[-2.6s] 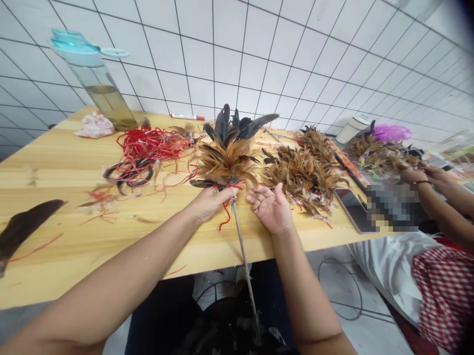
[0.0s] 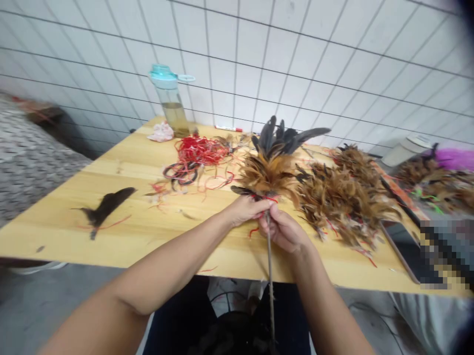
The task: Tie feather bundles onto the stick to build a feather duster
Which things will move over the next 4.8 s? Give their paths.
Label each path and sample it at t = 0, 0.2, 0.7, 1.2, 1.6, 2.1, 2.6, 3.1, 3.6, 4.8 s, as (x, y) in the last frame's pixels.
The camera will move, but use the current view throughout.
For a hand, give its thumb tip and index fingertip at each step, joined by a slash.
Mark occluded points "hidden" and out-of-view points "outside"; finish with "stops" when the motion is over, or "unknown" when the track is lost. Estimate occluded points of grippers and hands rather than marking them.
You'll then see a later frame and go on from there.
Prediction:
feather duster on a stick: (270, 176) (274, 172) (274, 173) (277, 175) (285, 177) (290, 181) (280, 179) (271, 175) (280, 181) (326, 184)
red binding string: (254, 230) (255, 228) (255, 224) (256, 224) (256, 225) (260, 224) (256, 229) (256, 227) (256, 228) (275, 210)
left hand: (278, 203)/(279, 208) (278, 202)/(282, 200) (277, 202)/(284, 199) (279, 203)/(285, 198) (282, 203)/(283, 204) (282, 202)/(272, 210) (287, 207)/(286, 206) (278, 202)/(280, 198) (284, 212)/(278, 213) (278, 203)/(276, 207)
right hand: (271, 205)/(262, 220) (271, 204)/(265, 216) (268, 206)/(271, 217) (270, 208)/(273, 208) (283, 207)/(280, 213) (287, 209)/(285, 211) (280, 213)/(273, 217) (282, 212)/(275, 216) (280, 215)/(274, 221) (320, 215)/(313, 229)

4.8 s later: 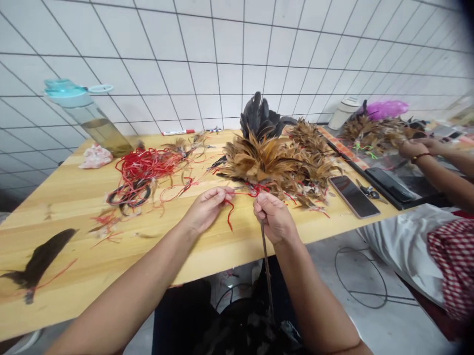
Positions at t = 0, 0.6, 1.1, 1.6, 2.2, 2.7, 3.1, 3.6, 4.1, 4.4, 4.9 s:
feather duster on a stick: (258, 164) (344, 180) (320, 181) (263, 176) (245, 178) (244, 181) (248, 180) (263, 170) (277, 166) (264, 170) (229, 216)
red binding string: (232, 200) (264, 222) (264, 222) (264, 222) (264, 222) (264, 222) (264, 222) (260, 218) (250, 208) (259, 212) (241, 195)
small brown feather bundle: hidden hidden (278, 190) (249, 191) (240, 195) (238, 192) (241, 190) hidden hidden hidden hidden
right hand: (256, 193)/(260, 206) (338, 220)/(340, 230) (315, 209)/(314, 221) (263, 209)/(263, 211) (249, 208)/(253, 221) (247, 219)/(251, 227) (251, 212)/(255, 223) (261, 205)/(266, 213) (273, 198)/(273, 206) (272, 203)/(267, 203) (268, 216)/(263, 220)

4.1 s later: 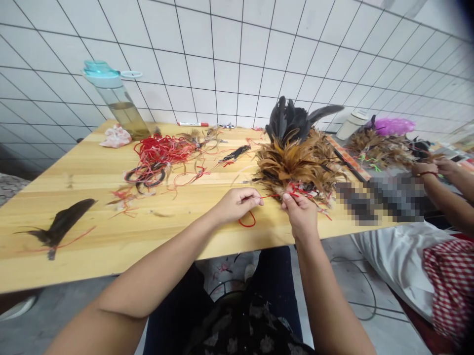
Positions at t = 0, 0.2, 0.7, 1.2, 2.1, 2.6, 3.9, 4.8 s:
feather duster on a stick: (290, 164) (276, 167) (239, 205) (286, 163) (253, 159) (239, 156) (221, 163) (228, 156)
red binding string: (259, 200) (269, 204) (254, 186) (243, 182) (247, 190) (242, 184) (230, 186) (228, 179)
left hand: (261, 200)/(261, 206) (263, 211)/(263, 214) (243, 158)/(242, 161) (244, 186)/(242, 188) (246, 192)/(243, 194) (243, 194)/(232, 205) (239, 181)/(238, 194) (233, 181)/(228, 192)
right hand: (282, 193)/(281, 201) (280, 198)/(275, 199) (277, 209)/(271, 212) (289, 199)/(291, 213) (253, 180)/(256, 187) (247, 183)/(246, 191) (239, 190)/(239, 185) (235, 195)/(232, 185)

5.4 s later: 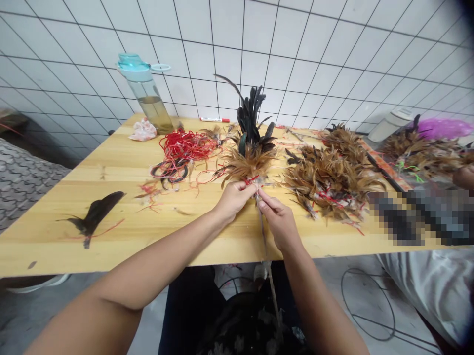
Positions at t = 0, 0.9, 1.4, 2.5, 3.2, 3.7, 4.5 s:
feather duster on a stick: (250, 161) (259, 155) (265, 157) (317, 152) (346, 166) (355, 179) (365, 196)
red binding string: (247, 183) (251, 183) (256, 181) (268, 189) (280, 199) (304, 225) (263, 199)
left hand: (259, 185)/(254, 195) (265, 184)/(258, 191) (265, 184)/(260, 195) (262, 189)/(265, 185) (251, 181)/(251, 178) (299, 214)/(302, 210) (304, 199)/(302, 200)
right hand: (260, 203)/(255, 190) (262, 185)/(257, 192) (266, 186)/(263, 195) (292, 180)/(293, 187) (319, 197)/(321, 199) unknown

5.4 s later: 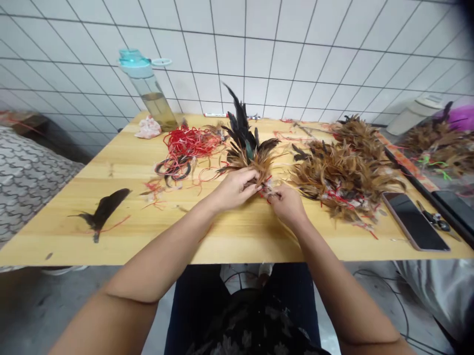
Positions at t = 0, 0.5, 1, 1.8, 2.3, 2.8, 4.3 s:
feather duster on a stick: (250, 158) (249, 162) (249, 164) (249, 167) (248, 166) (275, 154) (279, 145)
red binding string: (265, 197) (265, 197) (265, 197) (265, 197) (265, 197) (265, 197) (272, 188)
left hand: (260, 186)/(260, 188) (257, 188)/(259, 189) (258, 189)/(260, 189) (264, 194)/(266, 196) (263, 192)/(265, 194) (249, 173)/(251, 163) (270, 196)/(270, 199)
right hand: (270, 196)/(267, 201) (267, 198)/(267, 205) (269, 199)/(266, 204) (262, 201)/(264, 203) (265, 199)/(262, 206) (282, 186)/(279, 193) (283, 181)/(279, 190)

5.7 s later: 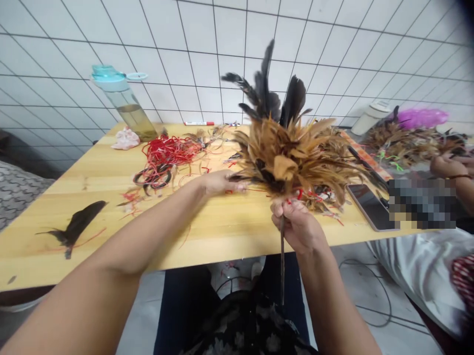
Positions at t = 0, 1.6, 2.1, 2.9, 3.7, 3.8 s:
feather duster on a stick: (285, 153) (258, 157) (235, 163) (243, 161) stops
red binding string: hidden (255, 195) (243, 193) (246, 185) hidden hidden
right hand: (282, 202)/(284, 211) (261, 188)/(262, 200) (251, 192)/(249, 202) (241, 193)/(245, 210) (245, 198)/(237, 208) (246, 195)/(239, 202)

